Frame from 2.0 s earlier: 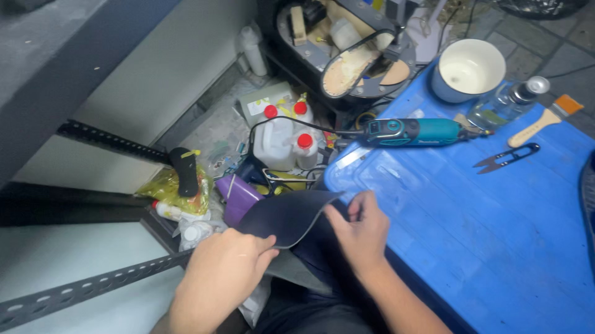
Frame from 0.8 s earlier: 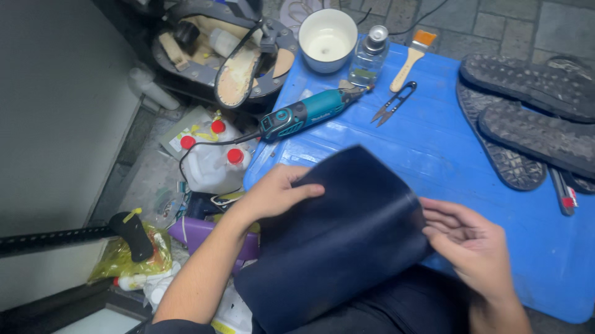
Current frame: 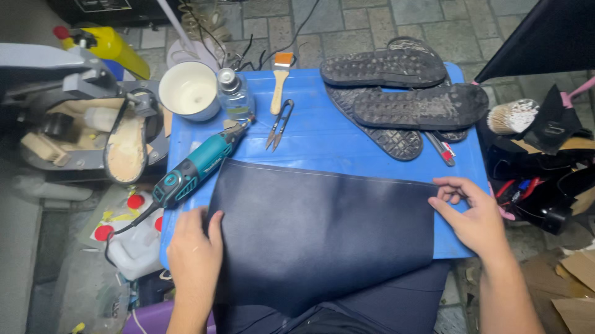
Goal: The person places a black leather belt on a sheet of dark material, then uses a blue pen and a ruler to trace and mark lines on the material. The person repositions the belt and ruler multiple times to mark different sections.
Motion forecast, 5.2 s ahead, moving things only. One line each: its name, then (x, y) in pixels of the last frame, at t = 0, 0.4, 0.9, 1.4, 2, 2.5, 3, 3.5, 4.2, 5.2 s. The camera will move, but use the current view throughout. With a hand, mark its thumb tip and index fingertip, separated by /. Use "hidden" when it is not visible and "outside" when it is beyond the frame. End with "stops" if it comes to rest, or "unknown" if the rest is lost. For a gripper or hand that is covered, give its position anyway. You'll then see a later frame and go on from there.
dark navy leather sheet: (321, 232) (332, 234) (334, 222) (340, 224) (333, 220) stops
black leather strap with buckle: (552, 125) (552, 125) (568, 123) (565, 138) (452, 217) (395, 186) (391, 182) (389, 187) (386, 185) (378, 187)
left hand: (218, 211)/(206, 207) (379, 246)/(383, 196) (406, 246)/(417, 198) (350, 228)/(360, 195) (348, 205)/(346, 168) (370, 203)/(363, 167) (371, 209)/(386, 179) (371, 207)/(379, 182) (368, 210)/(390, 182) (361, 213)/(387, 185)
right hand: (432, 201)/(437, 179) (434, 186)/(442, 177) (547, 142)/(564, 137) (568, 149)/(578, 149) (496, 227)/(497, 215) (419, 188)/(432, 182) (422, 191)/(431, 178) (415, 201)/(425, 184) (416, 194)/(426, 181) (452, 195)/(451, 190)

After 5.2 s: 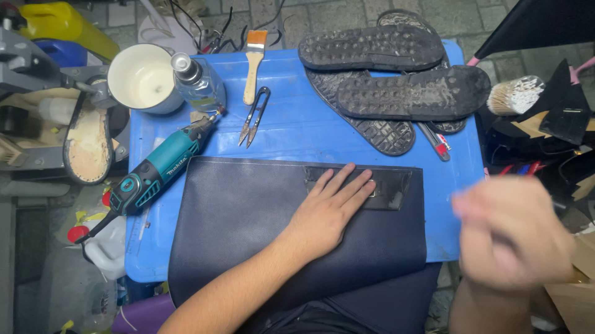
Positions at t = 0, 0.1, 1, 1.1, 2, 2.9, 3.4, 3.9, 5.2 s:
dark navy leather sheet: (297, 232) (297, 232) (297, 232) (297, 232) (308, 250) (301, 264) (297, 243) (308, 233) (312, 212)
black leather strap with buckle: (358, 187) (358, 188) (352, 192) (351, 191) (346, 201) (345, 196) (346, 202) (322, 196) (321, 177)
left hand: (344, 212)/(370, 181) (347, 213)/(370, 183) (366, 219)/(364, 188) (365, 218)/(365, 187) (334, 219)/(321, 197) (345, 206)/(331, 186) (345, 217)/(346, 183) (320, 205)/(311, 174) (177, 201)/(165, 189)
right hand: (440, 194)/(438, 190) (460, 154)/(458, 148) (444, 152)/(453, 141) (441, 148)/(450, 139) (404, 311)/(421, 314) (402, 329)/(436, 327) (493, 209)/(495, 204) (339, 192)/(341, 162) (346, 171)/(337, 144)

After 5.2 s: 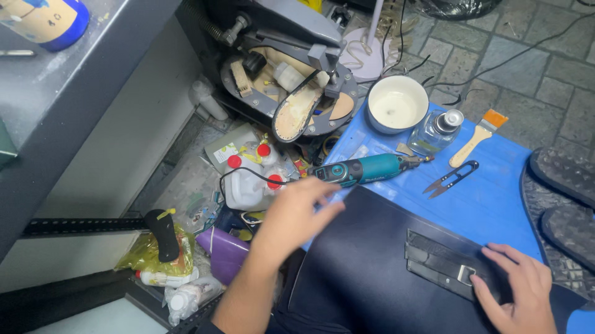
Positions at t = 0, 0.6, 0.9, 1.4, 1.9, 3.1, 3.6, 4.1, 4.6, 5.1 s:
black leather strap with buckle: (451, 269) (443, 279) (441, 280) (440, 277) (443, 278) (454, 271) (475, 278) (475, 278) (482, 286) (493, 280)
blue marker pen: hidden (300, 103) (300, 103) (300, 103) (308, 105) (349, 114) outside outside outside outside
small blue pen cap: hidden hidden hidden hidden hidden hidden (511, 315) (523, 324) (509, 309) (497, 296)
tan sandal sole with black rim: (297, 109) (290, 98) (267, 90) (270, 82) (275, 86) stops
left hand: (339, 210)/(334, 192) (287, 134)/(272, 81) (268, 127)/(246, 80) (273, 114)/(249, 72) (294, 101)/(293, 97) (308, 143)/(307, 137) outside/(497, 315) outside/(528, 315) (480, 280)/(460, 273) (494, 315)/(496, 286)
right hand: (476, 280)/(487, 252) (462, 286)/(459, 277) (467, 292)/(454, 277) (467, 288)/(451, 276) (467, 291)/(452, 278) (470, 287)/(469, 277) (563, 330)/(506, 297) (540, 321)/(524, 321) outside/(589, 327) outside/(559, 325)

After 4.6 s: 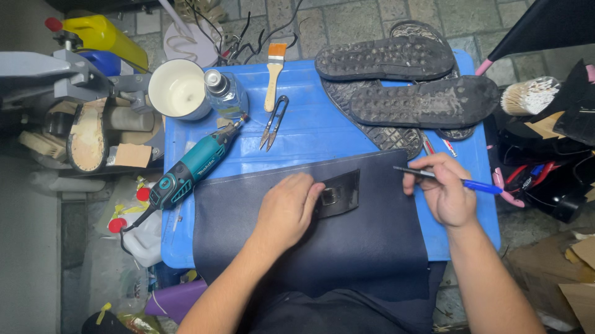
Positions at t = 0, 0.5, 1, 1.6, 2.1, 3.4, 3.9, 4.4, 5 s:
black leather strap with buckle: (321, 198) (332, 185) (329, 193) (340, 187) (340, 185) (339, 184) (341, 186) (333, 187) (335, 186)
blue marker pen: (448, 180) (416, 215) (403, 238) (402, 203) (400, 200) (403, 199) (401, 202) (444, 187) (425, 182)
left hand: (325, 191)/(313, 196) (357, 208)/(345, 186) (351, 219)/(339, 201) (348, 208)/(343, 195) (343, 205)/(339, 197) (342, 205)/(340, 200) (343, 204)/(349, 193) (341, 211)/(344, 200) (362, 213)/(343, 202)
right hand: (436, 166)/(415, 170) (392, 198)/(395, 184) (381, 221)/(383, 206) (377, 196)/(381, 179) (377, 193)/(380, 176) (377, 193)/(382, 174) (375, 193)/(381, 176) (419, 180)/(411, 167) (395, 178)/(396, 171)

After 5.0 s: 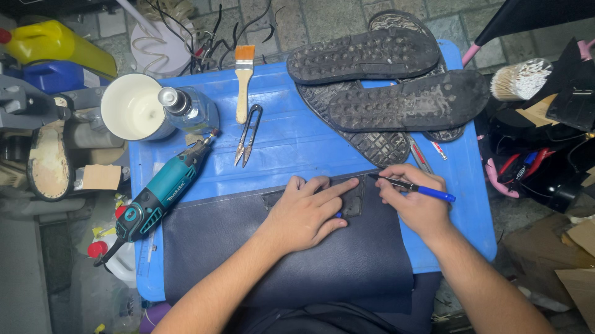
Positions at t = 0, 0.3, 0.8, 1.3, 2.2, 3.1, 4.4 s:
blue marker pen: (412, 187) (411, 188) (411, 188) (417, 194) (366, 176) (294, 164) (293, 164)
left hand: (345, 226)/(326, 215) (347, 229)/(326, 215) (348, 233)/(326, 215) (350, 236)/(335, 210) (307, 224)/(299, 214) (303, 222)/(294, 210) (303, 223)/(294, 210)
right hand: (382, 183)/(382, 174) (379, 183)/(381, 174) (379, 182)/(381, 174) (384, 177)/(380, 168) (342, 164)/(333, 160) (271, 179)/(271, 176) (269, 179)/(270, 176)

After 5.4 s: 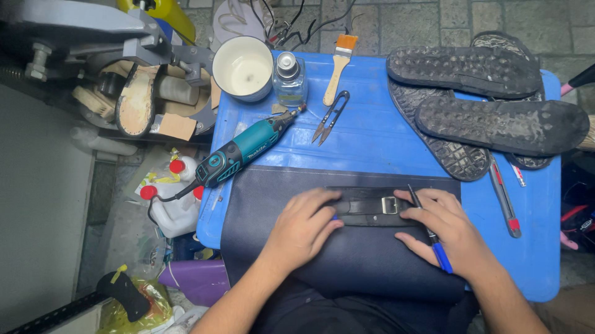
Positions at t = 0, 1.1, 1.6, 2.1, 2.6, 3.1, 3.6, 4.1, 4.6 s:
black leather strap with buckle: (375, 206) (355, 142) (384, 193) (381, 196) stops
blue marker pen: (430, 232) (399, 160) (441, 214) (440, 224) (433, 223) (430, 222) (429, 221) (429, 228) (431, 227)
small blue pen cap: (335, 218) (283, 187) (282, 197) hidden hidden hidden hidden hidden hidden
left hand: (340, 224)/(331, 213) (286, 193)/(285, 180) (286, 197)/(287, 200) (369, 215)/(367, 208) (362, 217)/(367, 212) (363, 219)/(368, 213) (361, 218)/(367, 212) (358, 218)/(366, 212) (378, 222)/(378, 210)
right hand: (400, 236)/(406, 213) (371, 169)/(388, 152) (403, 222)/(423, 203) (402, 226)/(424, 214) (402, 223)/(420, 214) (401, 219)/(417, 211) (399, 220)/(417, 211) (400, 224)/(419, 218) (403, 216)/(416, 214)

